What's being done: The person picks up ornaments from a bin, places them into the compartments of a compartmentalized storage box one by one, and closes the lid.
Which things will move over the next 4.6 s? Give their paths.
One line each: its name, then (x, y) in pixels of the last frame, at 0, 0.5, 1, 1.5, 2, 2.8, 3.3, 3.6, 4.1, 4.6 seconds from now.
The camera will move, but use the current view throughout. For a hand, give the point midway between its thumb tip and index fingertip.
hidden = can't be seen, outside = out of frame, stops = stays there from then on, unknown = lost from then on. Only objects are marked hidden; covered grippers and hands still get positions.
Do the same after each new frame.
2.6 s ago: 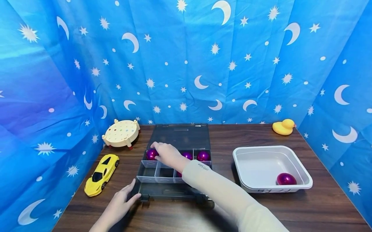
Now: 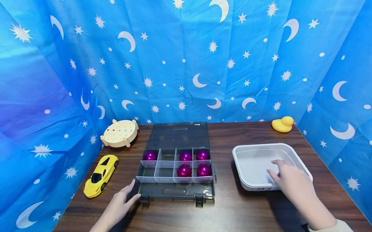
shiny magenta ball ornament: (285, 178) (284, 177) (283, 177) (281, 174) (264, 162) (223, 154) (205, 152) (194, 152) (179, 151) (170, 150)
right hand: (272, 167) (285, 171) (285, 174) (281, 171) (264, 161) (224, 153) (205, 148) (194, 149) (178, 148) (171, 149)

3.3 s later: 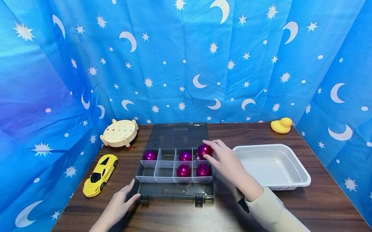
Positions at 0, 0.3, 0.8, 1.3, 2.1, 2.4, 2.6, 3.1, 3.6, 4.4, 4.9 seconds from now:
shiny magenta ball ornament: (205, 151) (194, 152) (179, 151) (171, 150) (166, 156) stops
right hand: (205, 148) (194, 149) (179, 148) (171, 149) (170, 152) (173, 152) (178, 152) (199, 150) (210, 149) stops

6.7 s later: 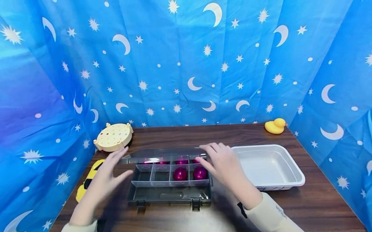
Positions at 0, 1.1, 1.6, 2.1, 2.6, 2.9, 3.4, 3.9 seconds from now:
translucent gray storage box lid: (166, 155) (171, 174) stops
left hand: (133, 159) (145, 199) (144, 202) (143, 199) stops
right hand: (200, 153) (195, 196) (196, 196) (196, 196) (196, 199) (195, 195) stops

